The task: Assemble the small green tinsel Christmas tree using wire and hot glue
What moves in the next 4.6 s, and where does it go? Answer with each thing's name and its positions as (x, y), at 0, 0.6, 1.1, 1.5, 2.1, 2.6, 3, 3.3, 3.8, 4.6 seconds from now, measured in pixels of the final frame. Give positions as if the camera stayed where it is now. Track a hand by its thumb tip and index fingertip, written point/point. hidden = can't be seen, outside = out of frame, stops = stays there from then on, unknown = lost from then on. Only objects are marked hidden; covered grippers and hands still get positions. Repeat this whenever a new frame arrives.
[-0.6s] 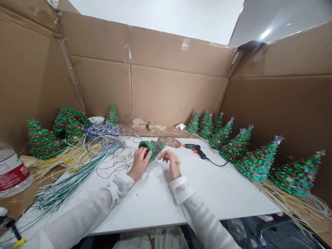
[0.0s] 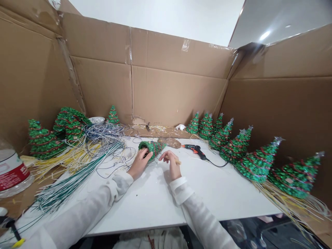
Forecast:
small green tinsel Christmas tree: (152, 149) (152, 149) (151, 151) (155, 151) (155, 160) stops
small wooden-handled tool: (177, 162) (176, 161) (176, 159) (184, 156) (165, 152) (164, 152) (162, 152) (162, 153) (165, 152) (166, 154)
left hand: (152, 152)/(153, 154) (153, 152)/(149, 157) (154, 154)/(151, 156) (152, 153)/(155, 150) (151, 153)/(157, 150) (151, 153)/(157, 150) (152, 153)/(158, 150) (152, 153)/(157, 150) (152, 154)/(158, 151) (154, 156)/(160, 154)
right hand: (168, 151)/(162, 159) (168, 152)/(162, 159) (167, 150)/(163, 160) (176, 144)/(170, 152) (157, 152)/(160, 150) (156, 156)/(159, 150) (156, 156)/(158, 150) (156, 156)/(157, 150) (157, 154)/(160, 149) (157, 155)/(161, 151)

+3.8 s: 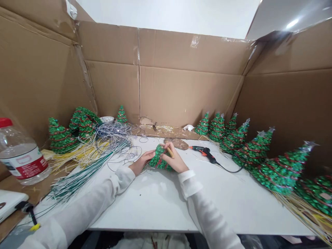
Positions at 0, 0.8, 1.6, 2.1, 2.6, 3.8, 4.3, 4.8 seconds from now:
small green tinsel Christmas tree: (159, 158) (160, 159) (160, 159) (160, 159) (163, 156) (172, 159) stops
small wooden-handled tool: (170, 152) (171, 154) (172, 154) (171, 154) (171, 161) (153, 174) stops
left hand: (157, 153)/(163, 151) (158, 155)/(165, 154) (159, 157)/(165, 154) (159, 157)/(166, 154) (153, 150)/(153, 145) (154, 151)/(151, 156) stops
right hand: (162, 154)/(165, 149) (161, 155)/(166, 151) (163, 159)/(166, 151) (164, 158)/(166, 151) (166, 154)/(162, 151) (151, 167)/(145, 154) (148, 171)/(142, 157) (147, 171)/(144, 162)

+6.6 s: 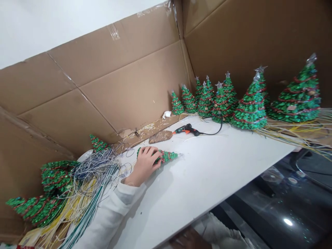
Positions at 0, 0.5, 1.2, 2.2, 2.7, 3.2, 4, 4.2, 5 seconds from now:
small green tinsel Christmas tree: (160, 157) (155, 158) (153, 158) (154, 157) (156, 155) (150, 156) (153, 155) (153, 155) (152, 153)
small wooden-handled tool: hidden hidden (169, 156) (169, 153) (178, 141) (176, 150) (175, 154) (175, 155) hidden
bunch of pale wire strands: hidden hidden (132, 181) (137, 180) stops
left hand: (159, 159)/(161, 158) (133, 161)/(135, 167) (144, 159)/(148, 158) (152, 158)/(154, 156) (150, 152)/(153, 151) unknown
right hand: (170, 246)/(169, 243) outside (164, 155)/(162, 157) (165, 153)/(164, 154) (173, 140)/(169, 140) (167, 145)/(167, 151) (166, 149)/(166, 154) (166, 150)/(165, 154) (166, 151)/(162, 152)

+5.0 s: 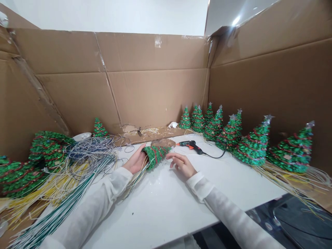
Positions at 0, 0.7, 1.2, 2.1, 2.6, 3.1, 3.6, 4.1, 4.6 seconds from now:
bunch of pale wire strands: (136, 179) (137, 181) (138, 182) (142, 183) (139, 186) (139, 186) (140, 185) (142, 184) (144, 183)
left hand: (148, 146)/(157, 148) (150, 149)/(159, 151) (151, 150)/(161, 152) (151, 149)/(162, 151) (149, 148)/(159, 150) (151, 151)/(159, 151) (154, 149)/(160, 155) (155, 149)/(162, 157) (154, 147)/(158, 161)

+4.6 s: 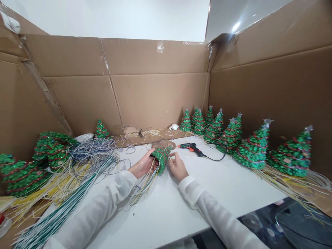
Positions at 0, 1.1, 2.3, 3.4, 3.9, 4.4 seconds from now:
small green tinsel Christmas tree: (161, 156) (161, 157) (153, 155) (156, 155) stops
bunch of pale wire strands: (145, 183) (145, 183) (130, 168) hidden hidden hidden
left hand: (155, 148)/(159, 162) (155, 148)/(159, 164) (127, 155)/(128, 154) (160, 144)/(162, 147) (162, 147)/(163, 149) (164, 148)/(165, 150)
right hand: (169, 160)/(169, 157) (170, 151)/(166, 152) (168, 155)/(163, 156) (166, 153)/(164, 156) (171, 157)/(168, 161) (167, 159)/(167, 163)

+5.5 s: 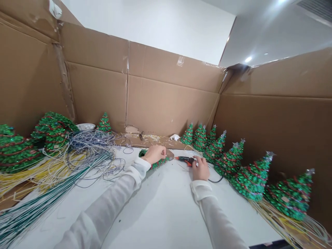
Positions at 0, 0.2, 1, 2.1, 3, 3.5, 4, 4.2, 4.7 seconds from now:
small green tinsel Christmas tree: (157, 162) (155, 161) (153, 163) (150, 163) stops
black and orange hot glue gun: (189, 160) (189, 159) (188, 156) (187, 151) (179, 152) stops
left hand: (164, 156)/(165, 156) (163, 158)/(164, 157) (162, 156)/(164, 156) (161, 155)/(161, 159) (160, 155)/(160, 152) stops
right hand: (194, 160)/(192, 156) (190, 162)/(195, 161) (186, 161)/(191, 161) (185, 156)/(190, 153) (179, 159)/(183, 155) stops

